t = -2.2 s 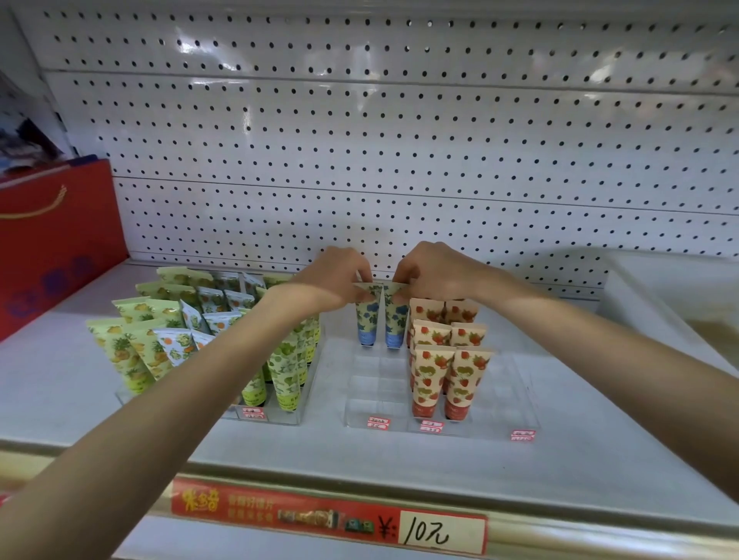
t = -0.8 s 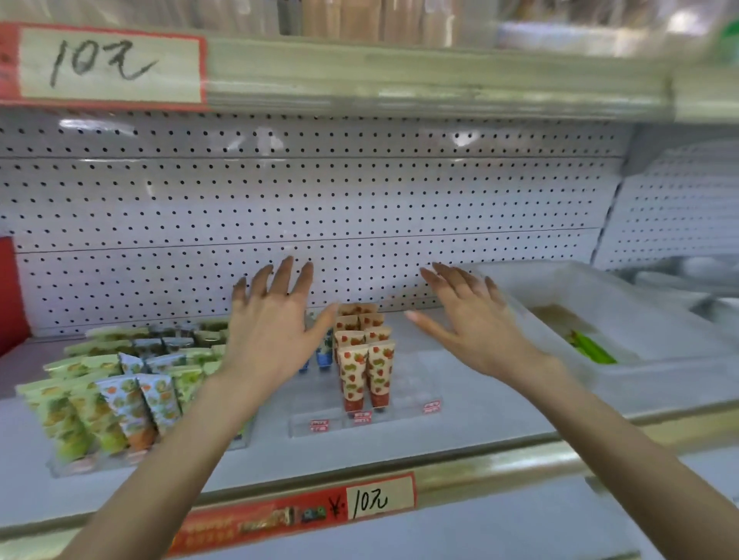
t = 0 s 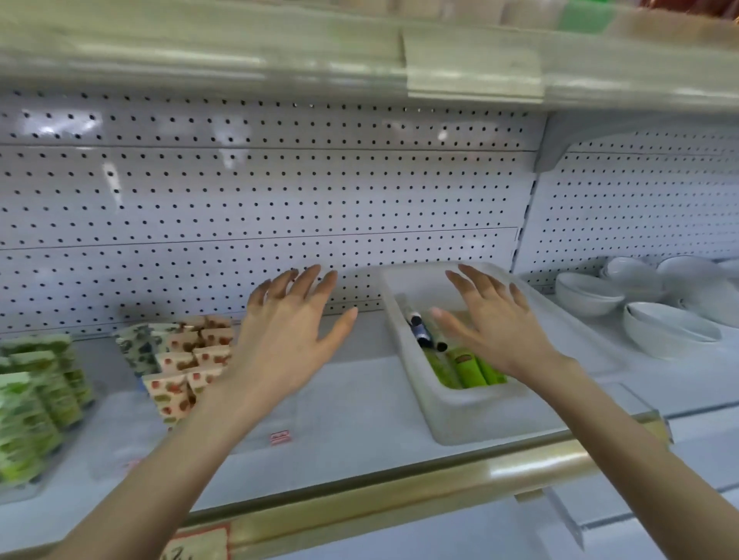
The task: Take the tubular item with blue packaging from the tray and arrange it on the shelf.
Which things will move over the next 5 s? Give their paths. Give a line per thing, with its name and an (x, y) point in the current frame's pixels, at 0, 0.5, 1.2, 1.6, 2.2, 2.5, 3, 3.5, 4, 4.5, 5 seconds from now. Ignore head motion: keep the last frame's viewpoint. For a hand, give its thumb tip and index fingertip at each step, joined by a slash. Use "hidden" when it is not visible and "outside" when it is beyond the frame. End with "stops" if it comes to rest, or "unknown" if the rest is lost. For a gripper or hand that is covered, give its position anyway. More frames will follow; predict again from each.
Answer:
blue floral hand cream tube: (436, 334) (436, 334) (440, 331) (434, 301) (407, 268) (403, 267) (396, 268) (398, 271) (390, 267) (341, 277) (267, 297)
blue floral hand cream tube: hidden hidden hidden hidden (456, 318) (456, 318) (444, 327) (429, 314) (428, 273) (407, 250) (335, 284)
left hand: (354, 310)/(328, 281) (416, 302)/(390, 281) (390, 286)/(382, 271) (388, 284)/(385, 277) (403, 262)/(399, 263) (405, 260)/(404, 255) (399, 259)/(393, 257) (400, 265)/(398, 260) (390, 254)/(390, 250) (337, 256)/(339, 254) (269, 270)/(266, 266)
right hand: (435, 308)/(447, 267) (467, 300)/(464, 270) (433, 338)/(442, 333) (433, 308)/(425, 299) (410, 283)/(402, 271) (409, 278)/(401, 273) (445, 319)/(449, 310) (433, 326)/(427, 311) (420, 269)/(426, 265) (400, 244)/(397, 234) (327, 274)/(323, 265)

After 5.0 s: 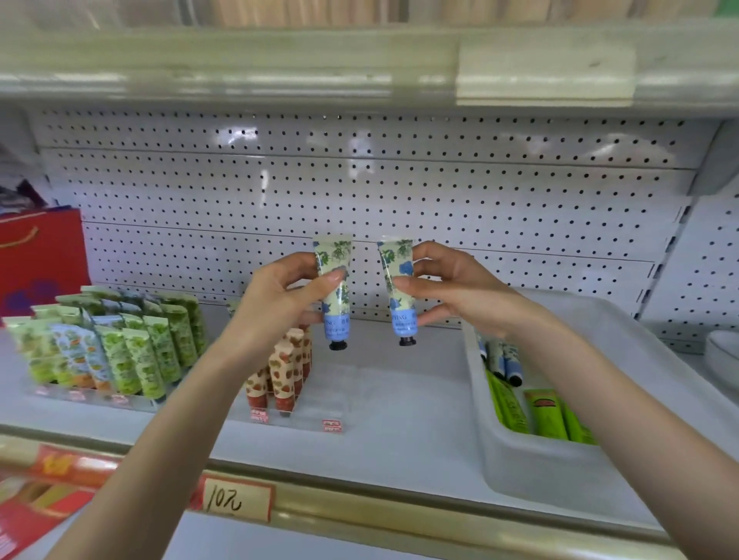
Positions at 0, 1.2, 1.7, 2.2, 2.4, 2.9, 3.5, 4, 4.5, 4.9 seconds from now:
blue floral hand cream tube: (335, 292) (208, 311) (223, 326) (228, 335) (232, 338) (235, 340) (226, 339) (229, 333) stops
blue floral hand cream tube: (400, 291) (223, 285) (234, 317) (238, 332) (240, 336) (243, 340) (246, 333) stops
left hand: (341, 268)/(342, 265) (206, 305)/(216, 283) (223, 316)/(224, 304) (229, 323)/(219, 321) (231, 325)/(222, 322) (233, 325)/(227, 321) (220, 317)/(228, 308) (180, 266)/(197, 253) (183, 309)/(217, 262) (266, 324)/(286, 270)
right hand: (395, 280)/(394, 271) (213, 279)/(235, 265) (228, 305)/(239, 293) (232, 319)/(240, 310) (234, 324)/(246, 313) (237, 327)/(249, 313) (236, 308)/(245, 306) (247, 260)/(264, 242) (282, 320)/(332, 278) (390, 339)/(429, 295)

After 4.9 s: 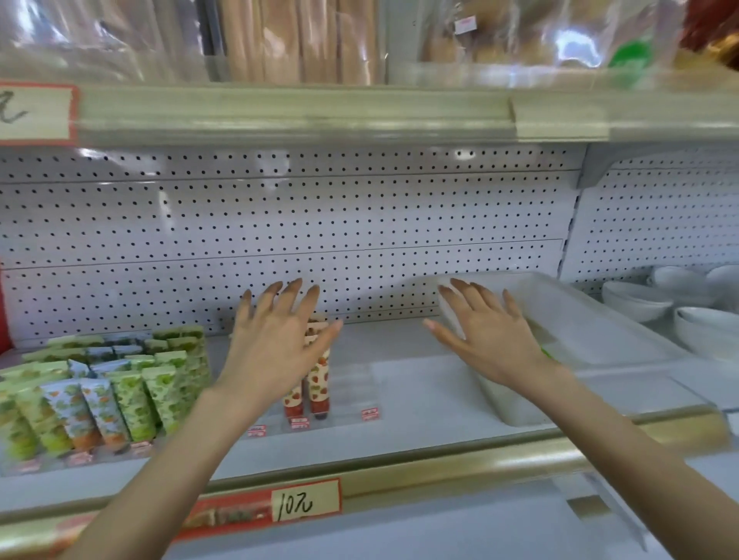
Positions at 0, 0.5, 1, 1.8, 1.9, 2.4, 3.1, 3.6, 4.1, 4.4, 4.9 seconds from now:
blue floral hand cream tube: hidden (492, 332) (492, 332) (492, 328) (494, 324) (478, 265) (471, 255) (460, 262) (447, 264) (433, 260) (419, 281)
blue floral hand cream tube: hidden (471, 329) (471, 329) (471, 329) (471, 329) (471, 329) (471, 329) (468, 321) (470, 292) (471, 253) (453, 278)
left hand: (339, 323)/(318, 279) (464, 322)/(416, 285) (465, 303)/(441, 278) (468, 284)/(448, 271) (472, 282)/(451, 270) (462, 253)/(458, 253) (458, 246)/(460, 245) (447, 253)/(449, 252) (436, 252)/(436, 251) (424, 247)/(424, 248) (407, 262)/(406, 259)
right hand: (425, 320)/(439, 282) (511, 319)/(508, 295) (505, 301)/(507, 287) (481, 334)/(492, 334) (482, 336)/(490, 336) (469, 282)/(458, 278) (466, 284)/(464, 285) (467, 322)/(464, 325) (463, 292)/(463, 288) (466, 248)/(467, 252) (447, 271)/(448, 270)

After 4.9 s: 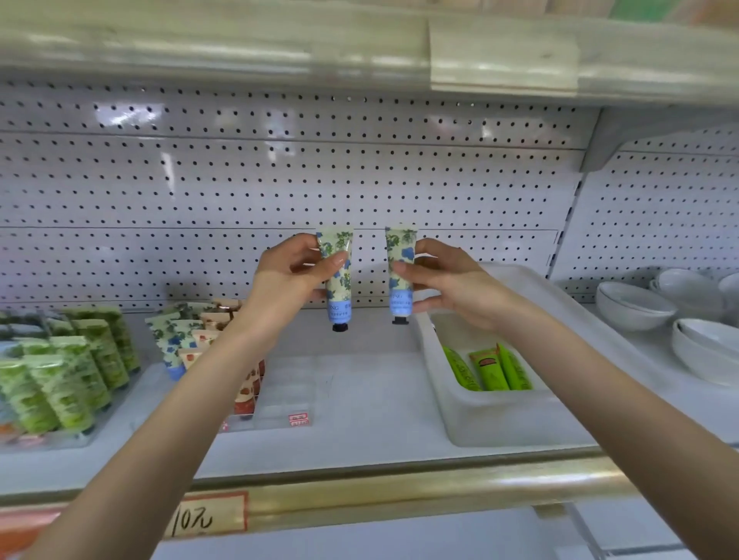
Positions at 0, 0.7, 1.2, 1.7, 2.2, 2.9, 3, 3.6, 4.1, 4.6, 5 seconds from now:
blue floral hand cream tube: (337, 278) (251, 377) (38, 347) (85, 342) (140, 346) (153, 364) stops
blue floral hand cream tube: (401, 274) (352, 355) (187, 314) (140, 322) (162, 347) (176, 365) (178, 366) (179, 367) (180, 360) stops
left hand: (342, 252)/(340, 248) (255, 338)/(248, 331) (54, 314)/(53, 296) (97, 329)/(85, 310) (146, 332)/(146, 310) (162, 354)/(150, 335) (162, 356)/(149, 336) (160, 355)/(158, 333) (120, 308)/(120, 303) (44, 315)/(62, 261) (115, 343)/(129, 285)
right hand: (393, 265)/(397, 263) (340, 356)/(340, 333) (168, 305)/(194, 294) (120, 314)/(145, 294) (152, 334)/(164, 319) (161, 348)/(178, 330) (162, 350)/(179, 331) (163, 351)/(178, 334) (152, 277)/(163, 280) (163, 304)/(201, 252) (246, 351)/(294, 290)

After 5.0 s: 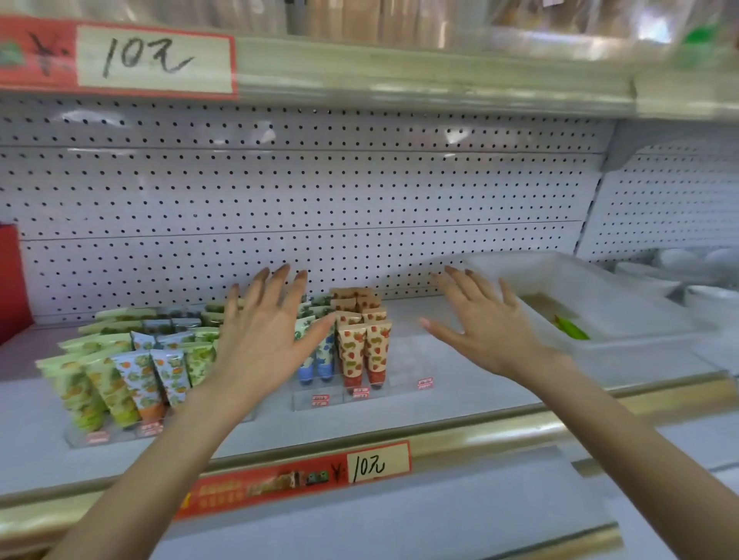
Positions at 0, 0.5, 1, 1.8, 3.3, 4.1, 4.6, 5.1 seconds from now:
blue floral hand cream tube: hidden hidden (525, 303) (499, 300) (475, 234) (467, 256) (461, 260) (453, 257)
blue floral hand cream tube: hidden hidden hidden hidden (496, 301) (489, 288) (495, 271) (507, 235)
left hand: (334, 314)/(302, 274) (475, 299)/(421, 255) (515, 291)/(479, 261) (498, 280)/(472, 260) (475, 229)/(481, 233) (467, 252)/(475, 254) (461, 253)/(468, 253) (454, 249)/(453, 253)
right hand: (420, 317)/(433, 271) (541, 301)/(539, 262) (558, 294)/(553, 269) (497, 297)/(499, 301) (491, 250)/(482, 252) (481, 295)/(479, 297) (481, 277)/(483, 275) (499, 233)/(491, 235)

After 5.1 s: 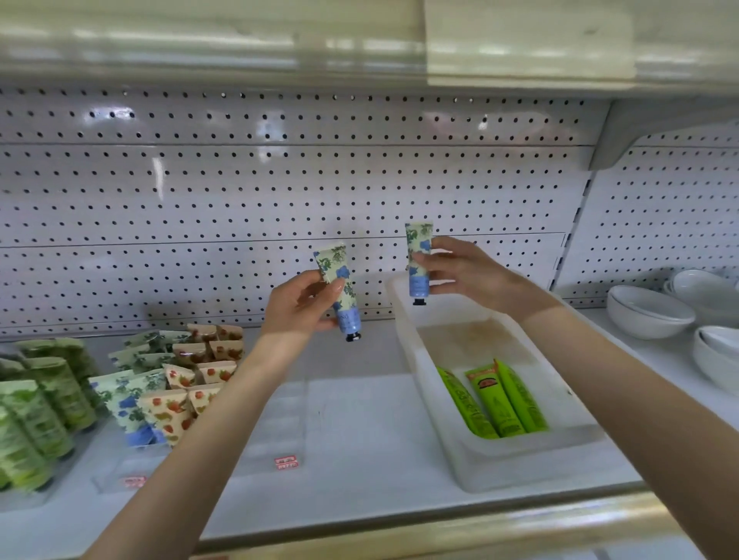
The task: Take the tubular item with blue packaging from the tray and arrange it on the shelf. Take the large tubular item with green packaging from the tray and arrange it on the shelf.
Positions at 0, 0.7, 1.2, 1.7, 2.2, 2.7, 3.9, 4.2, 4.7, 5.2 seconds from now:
blue floral hand cream tube: (339, 292) (319, 344) (210, 437) outside outside (60, 425) (88, 440) (71, 446) (57, 456) (57, 456)
blue floral hand cream tube: (419, 262) (392, 339) (350, 414) (125, 398) (27, 420) (57, 430) (101, 446) (88, 450) (78, 458) (78, 458)
left hand: (339, 281)/(341, 286) (321, 325)/(326, 316) (218, 403)/(218, 370) outside (21, 405)/(28, 378) (93, 413)/(73, 393) (106, 425)/(113, 386) (88, 423)/(89, 395) outside outside/(62, 331)
right hand: (415, 258)/(409, 258) (382, 323)/(391, 317) (342, 396)/(333, 360) (147, 364)/(153, 349) (70, 402)/(82, 376) (88, 414)/(97, 390) (111, 420)/(131, 386) (106, 413)/(121, 383) (94, 328)/(134, 277) (202, 402)/(263, 328)

